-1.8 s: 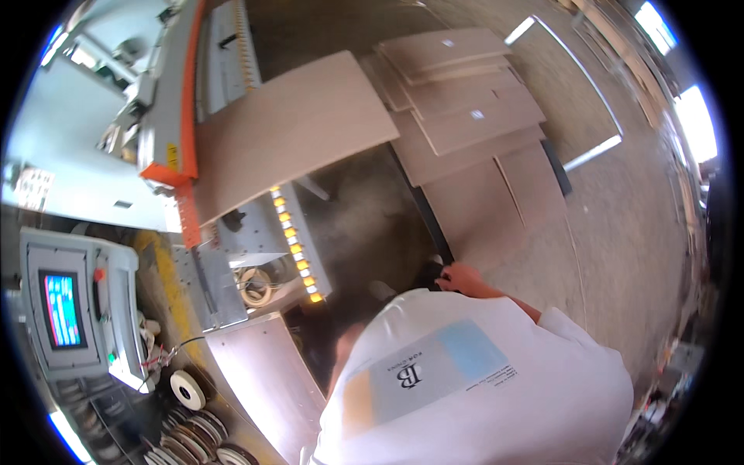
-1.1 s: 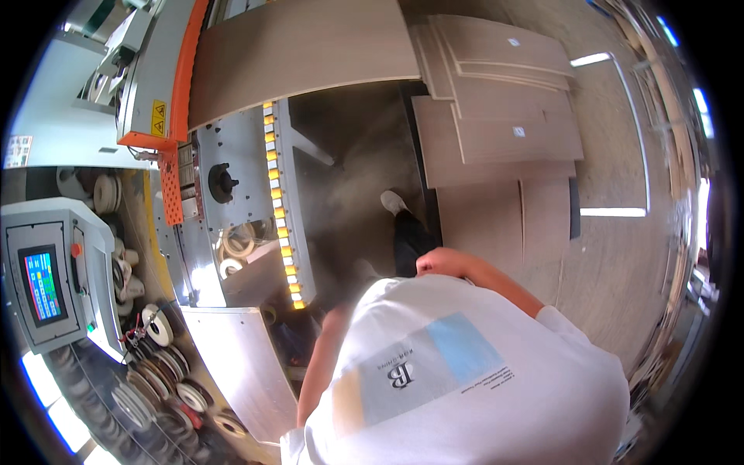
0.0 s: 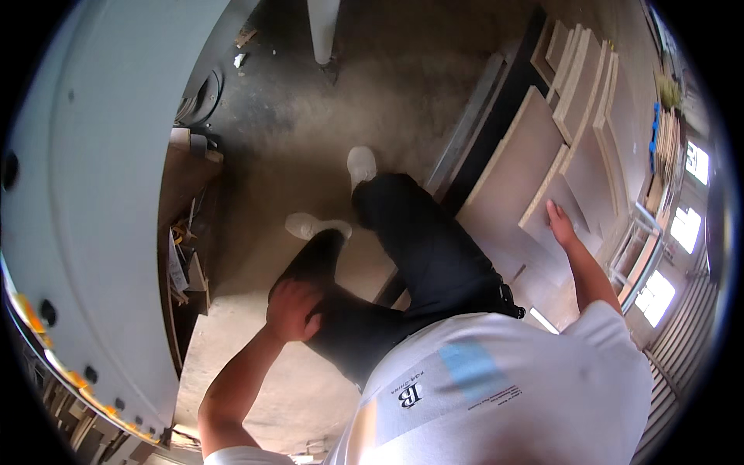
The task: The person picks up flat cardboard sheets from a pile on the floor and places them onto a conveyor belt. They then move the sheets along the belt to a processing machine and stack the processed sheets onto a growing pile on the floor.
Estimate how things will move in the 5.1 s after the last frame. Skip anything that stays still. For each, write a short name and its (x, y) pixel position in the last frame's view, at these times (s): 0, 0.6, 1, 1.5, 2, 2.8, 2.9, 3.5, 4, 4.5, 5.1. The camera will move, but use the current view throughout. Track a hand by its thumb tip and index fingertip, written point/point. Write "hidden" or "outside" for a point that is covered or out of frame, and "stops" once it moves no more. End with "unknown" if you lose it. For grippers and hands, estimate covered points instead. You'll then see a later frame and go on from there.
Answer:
long brown board with label: (625, 128) (625, 128) (625, 128) (625, 128) (618, 138) (594, 144) (593, 143) (584, 168) (554, 188) (561, 215) (587, 409)
left hand: (318, 315)/(319, 296) (320, 300)/(317, 288) (302, 268)/(297, 258) (264, 241)/(262, 232) (290, 249)/(283, 245) (289, 240)/(280, 233) (290, 243)/(281, 234) (493, 249)/(489, 221) (473, 268)/(475, 236) (299, 410)/(275, 350) (399, 430)/(242, 376)
right hand: (549, 203)/(550, 206) (544, 191)/(544, 198) (537, 186)/(540, 194) (556, 174)/(553, 172) (601, 124)/(613, 128) (595, 185)/(586, 177) (593, 178)/(580, 165) (557, 193)/(543, 188) (592, 216)/(588, 197) (596, 234)/(593, 211) (570, 306)/(576, 285)

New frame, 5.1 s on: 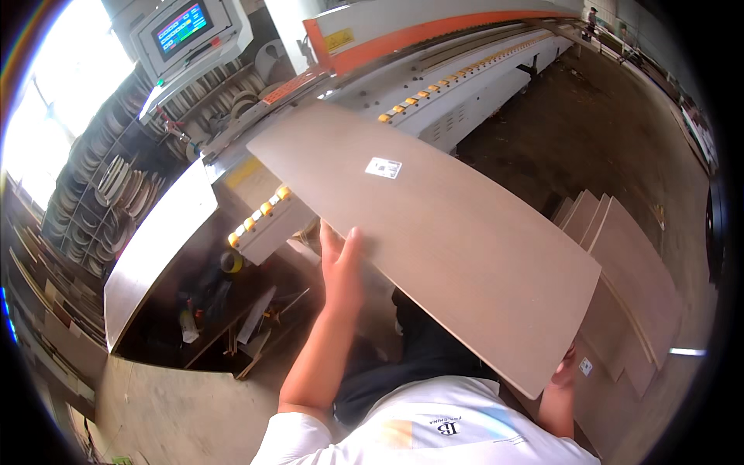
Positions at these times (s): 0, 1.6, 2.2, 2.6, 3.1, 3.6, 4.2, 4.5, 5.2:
long brown board with label: (436, 227) (473, 140) (572, 68) stops
wide plain brown board: (637, 262) (637, 262) (637, 262) (641, 273) (630, 279) (583, 293) (556, 295) (537, 287) (430, 218)
left hand: (357, 231)/(334, 210) (423, 167)/(393, 154) (444, 323)/(447, 316) (443, 322)/(447, 315) (444, 325)/(447, 316) (476, 300)/(476, 298) (445, 294)/(451, 293) (429, 289)/(437, 285) (298, 221)/(307, 207)
right hand: (547, 362)/(548, 340) (549, 246)/(539, 241) (603, 275)/(594, 281) (610, 276)/(603, 284) (597, 301)/(588, 305) (515, 326)/(502, 331) (631, 340)/(629, 354) (622, 347)/(616, 359) (584, 297)/(569, 291)

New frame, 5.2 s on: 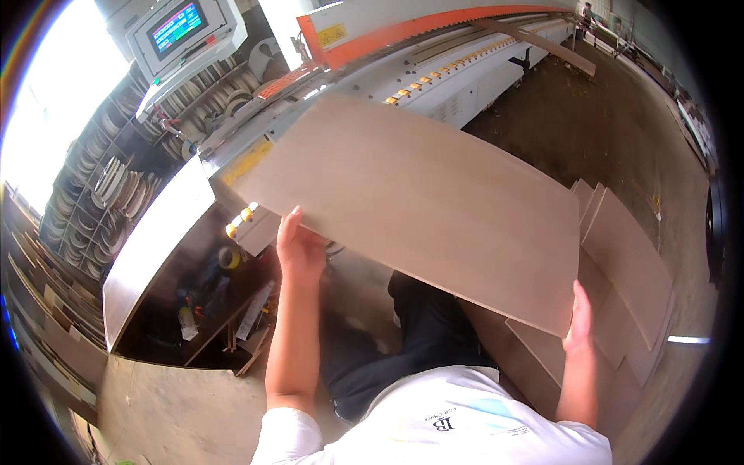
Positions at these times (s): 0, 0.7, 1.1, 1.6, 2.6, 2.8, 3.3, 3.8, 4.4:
wide plain brown board: (424, 203) (394, 212) (393, 210) (383, 211) (373, 176) (389, 163) (513, 39) stops
wide plain brown board: (630, 262) (630, 262) (630, 262) (630, 262) (630, 262) (630, 262) (630, 262) (630, 265) (617, 282)
left hand: (295, 210)/(304, 196) (418, 307)/(432, 302) (385, 315)/(402, 299) (375, 321)/(393, 305) (375, 272)/(333, 240) (401, 244)/(355, 217) (440, 267)/(437, 248) (439, 316)/(441, 310) (440, 310)/(442, 307)
right hand: (581, 283)/(565, 278) (480, 298)/(462, 293) (477, 246)/(479, 270) (506, 257)/(492, 271) (447, 255)/(441, 277) (471, 225)/(461, 246) (474, 235)/(460, 244) (582, 252)/(597, 244) (568, 299)/(584, 292)

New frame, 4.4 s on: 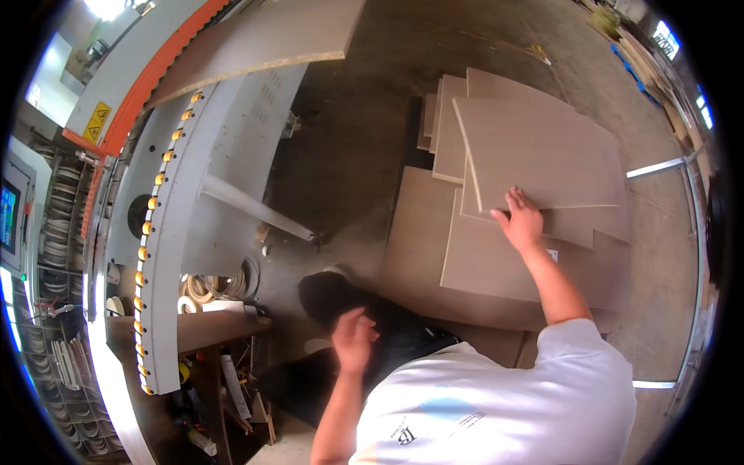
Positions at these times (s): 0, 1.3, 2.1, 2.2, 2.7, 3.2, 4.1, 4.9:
wide plain brown board: (541, 157) (465, 222) (237, 322) (220, 333) (161, 394) (130, 393) (130, 320) (193, 5)
left hand: (364, 318)/(365, 311) (368, 289)/(372, 282) (193, 396)/(182, 374) (180, 397)/(169, 374) (270, 444)/(229, 420) (243, 429)/(202, 412) (228, 380)/(177, 368) (237, 282)/(208, 266)
right hand: (496, 212)/(511, 193) (579, 228)/(575, 234) (468, 229)/(449, 226) (447, 238)/(420, 235) (322, 374)/(322, 377) (250, 375)/(261, 377) (235, 316)/(243, 325) (417, 251)/(411, 255)

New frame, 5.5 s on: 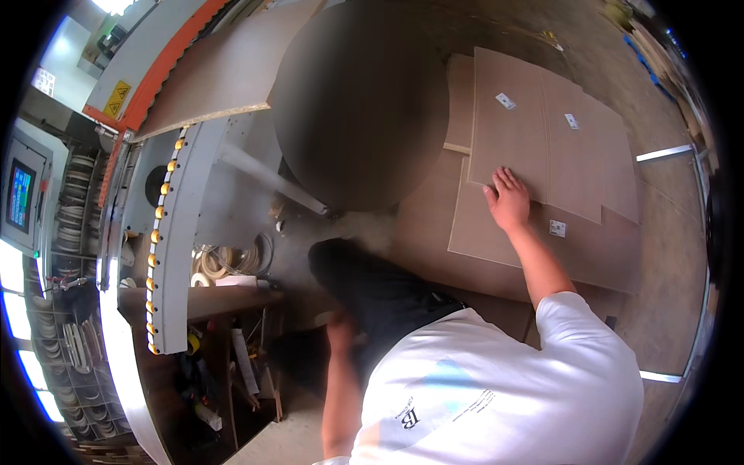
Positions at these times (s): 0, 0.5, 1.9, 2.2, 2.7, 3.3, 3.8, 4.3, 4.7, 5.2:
narrow brown board with label: (509, 122) (508, 125) (490, 191) (494, 184) (468, 149) (212, 259) (149, 297) (124, 277) (127, 240) (165, 153)
left hand: (347, 315)/(348, 314) (347, 314)/(347, 307) (354, 316)/(353, 309) (358, 317)/(357, 316) (354, 310)/(348, 301) (350, 340)/(301, 312) (267, 346)/(203, 325) (220, 292)/(175, 292) (212, 261)/(179, 253) (233, 182)/(191, 186)
right hand: (489, 189)/(496, 175) (484, 207)/(485, 195) (494, 275)/(480, 281) (516, 263)/(505, 255) (526, 257)/(509, 240) (368, 279)/(340, 267) (248, 267)/(241, 251) (316, 280)/(310, 269) (356, 277)/(350, 269) (382, 279)/(372, 263)

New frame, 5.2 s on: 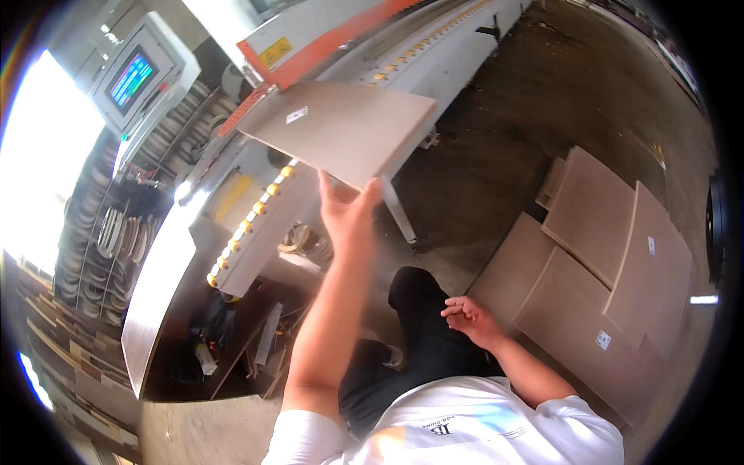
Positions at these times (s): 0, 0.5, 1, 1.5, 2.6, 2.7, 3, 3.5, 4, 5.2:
narrow brown board with label: (339, 128) (441, 11) (441, 11) (441, 11) (441, 11) (441, 11) (441, 11) (441, 11) (441, 11) hidden
narrow brown board with label: (645, 262) (648, 264) (632, 267) (589, 289) (581, 261) (575, 258) (517, 218) (336, 226) (267, 219) (337, 121)
left hand: (380, 182)/(332, 165) (418, 255)/(416, 243) (444, 307)/(446, 299) (438, 317)/(442, 312) (446, 323)/(447, 317) (447, 325)/(447, 319) (447, 332)/(446, 324) (416, 352)/(367, 310) (338, 298)/(280, 270) (377, 181)/(334, 167)
right hand: (451, 321)/(448, 304) (600, 273)/(614, 265) (586, 292)/(604, 284) (506, 379)/(509, 378) (577, 344)/(572, 331) (575, 345)/(569, 331) (553, 334)/(539, 313) (443, 300)/(423, 284) (353, 259)/(347, 244) (434, 316)/(428, 296)

